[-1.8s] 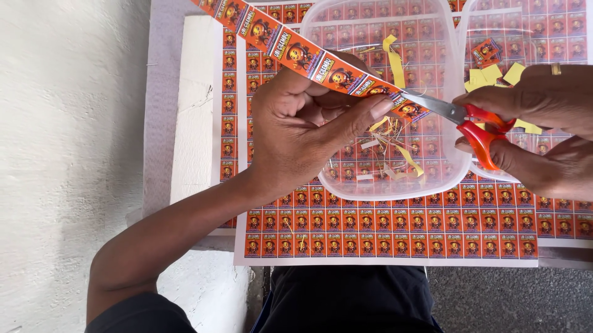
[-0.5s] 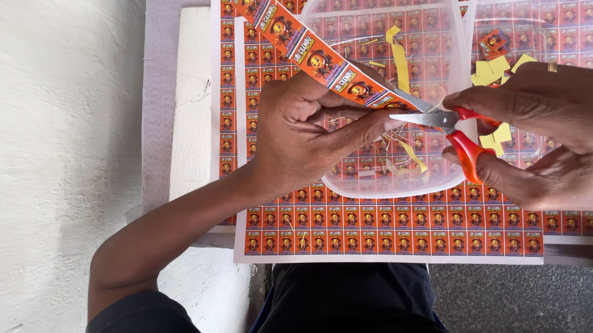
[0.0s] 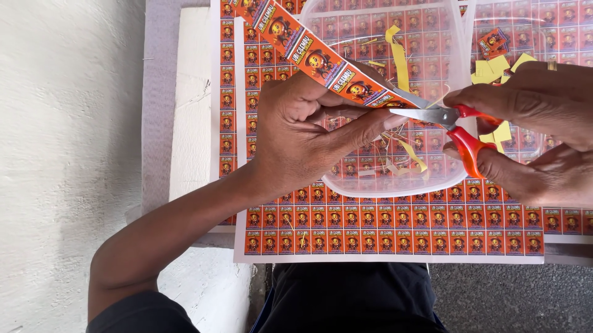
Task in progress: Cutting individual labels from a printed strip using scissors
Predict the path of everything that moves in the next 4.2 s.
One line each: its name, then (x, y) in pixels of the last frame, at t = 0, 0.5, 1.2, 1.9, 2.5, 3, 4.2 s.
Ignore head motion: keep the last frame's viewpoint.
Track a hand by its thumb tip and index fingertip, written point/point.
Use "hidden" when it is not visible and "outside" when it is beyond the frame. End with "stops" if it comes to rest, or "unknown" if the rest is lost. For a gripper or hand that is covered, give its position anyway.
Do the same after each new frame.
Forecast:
red-handled scissors: (449, 117) (450, 113) (451, 114) (452, 112) (463, 102) (458, 106) (445, 125)
strip of orange printed labels: (318, 62) (317, 61) (318, 63) (317, 62) (327, 57) (325, 65) (331, 69)
left hand: (393, 125)/(383, 101) (394, 127)/(384, 100) (395, 125)/(386, 88) (394, 124)/(385, 92) (384, 112)/(353, 98) (381, 109)/(351, 102) (391, 125)/(382, 106)
right hand: (464, 141)/(447, 98) (454, 137)/(448, 95) (451, 137)/(447, 95) (453, 138)/(450, 94) (475, 130)/(466, 86) (468, 132)/(459, 89) (480, 155)/(446, 99)

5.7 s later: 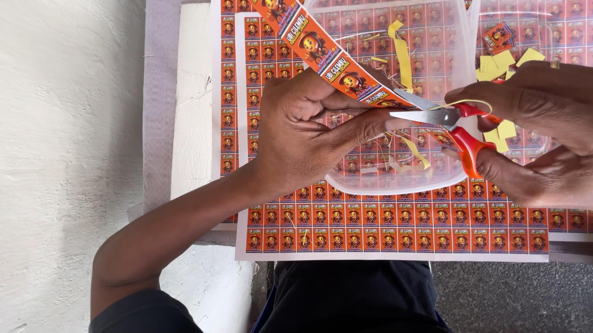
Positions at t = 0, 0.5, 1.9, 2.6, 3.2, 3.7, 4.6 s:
red-handled scissors: (448, 117) (449, 115) (462, 102) (455, 116) (450, 121) (451, 116) (452, 113)
strip of orange printed labels: (332, 67) (331, 66) (349, 69) stops
left hand: (393, 124)/(383, 93) (388, 120)/(373, 104) (402, 134)/(379, 100) (394, 117)/(360, 115) (396, 121)/(376, 104) (398, 121)/(386, 93) (400, 124)/(381, 98)
right hand: (473, 139)/(450, 94) (479, 136)/(450, 92) (477, 130)/(463, 89) (479, 144)/(457, 93) (482, 149)/(454, 95) (480, 143)/(452, 92) (489, 139)/(453, 91)

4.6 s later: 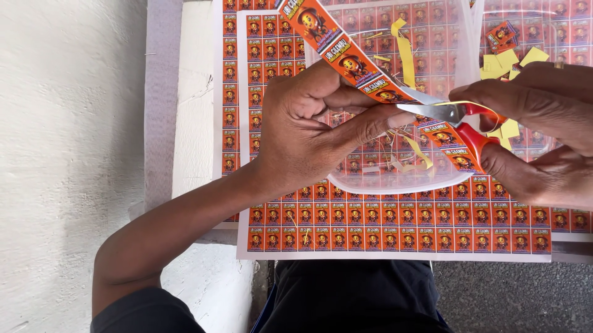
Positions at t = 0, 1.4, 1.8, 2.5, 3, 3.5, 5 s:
red-handled scissors: (455, 112) (464, 100) (458, 111) (453, 121) (453, 116) (454, 114) (462, 101)
strip of orange printed labels: (352, 67) (360, 67) (364, 79) (369, 89) (369, 85) (369, 86) (394, 81)
left hand: (403, 122)/(383, 96) (388, 102)/(378, 82) (398, 120)/(391, 96) (398, 117)/(398, 98) (393, 114)/(391, 98) (398, 120)/(387, 103) (380, 96)/(372, 89)
right hand: (492, 138)/(456, 90) (484, 118)/(469, 82) (492, 142)/(460, 90) (483, 150)/(459, 95) (485, 145)/(458, 93) (489, 140)/(458, 90) (485, 122)/(470, 79)

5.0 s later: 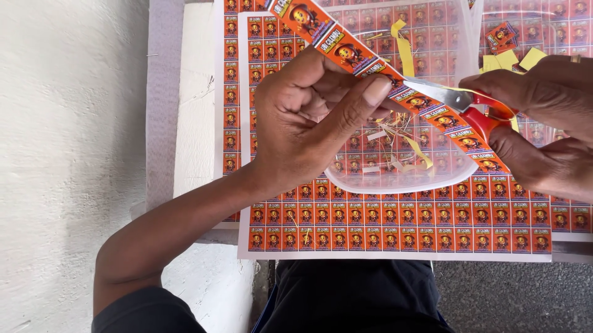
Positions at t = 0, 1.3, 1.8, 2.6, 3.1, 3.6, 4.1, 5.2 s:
red-handled scissors: (462, 101) (450, 123) (450, 121) (450, 118) (451, 117) (455, 112) (466, 116) (451, 117)
strip of orange printed labels: (394, 81) (384, 94) (381, 95) (378, 94) (378, 94) (388, 92) (408, 100) (387, 99)
left hand: (380, 96)/(372, 89) (395, 122)/(387, 114) (396, 118)/(396, 106) (399, 119)/(397, 106) (400, 119)/(399, 106) (403, 124)/(394, 111) (393, 106)/(362, 121) (408, 118)/(390, 116)
right hand: (485, 122)/(470, 79) (486, 150)/(454, 96) (483, 146)/(453, 96) (475, 139)/(452, 96) (477, 136)/(452, 96) (465, 134)/(449, 94) (490, 157)/(468, 106) (464, 142)/(446, 101)

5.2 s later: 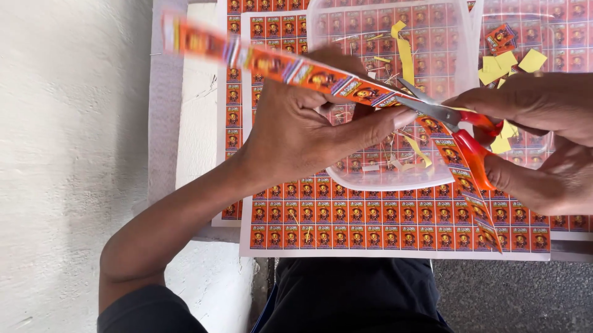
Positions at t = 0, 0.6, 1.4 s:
left hand: (409, 117)/(392, 115) (411, 117)/(405, 113) (404, 116)/(401, 112)

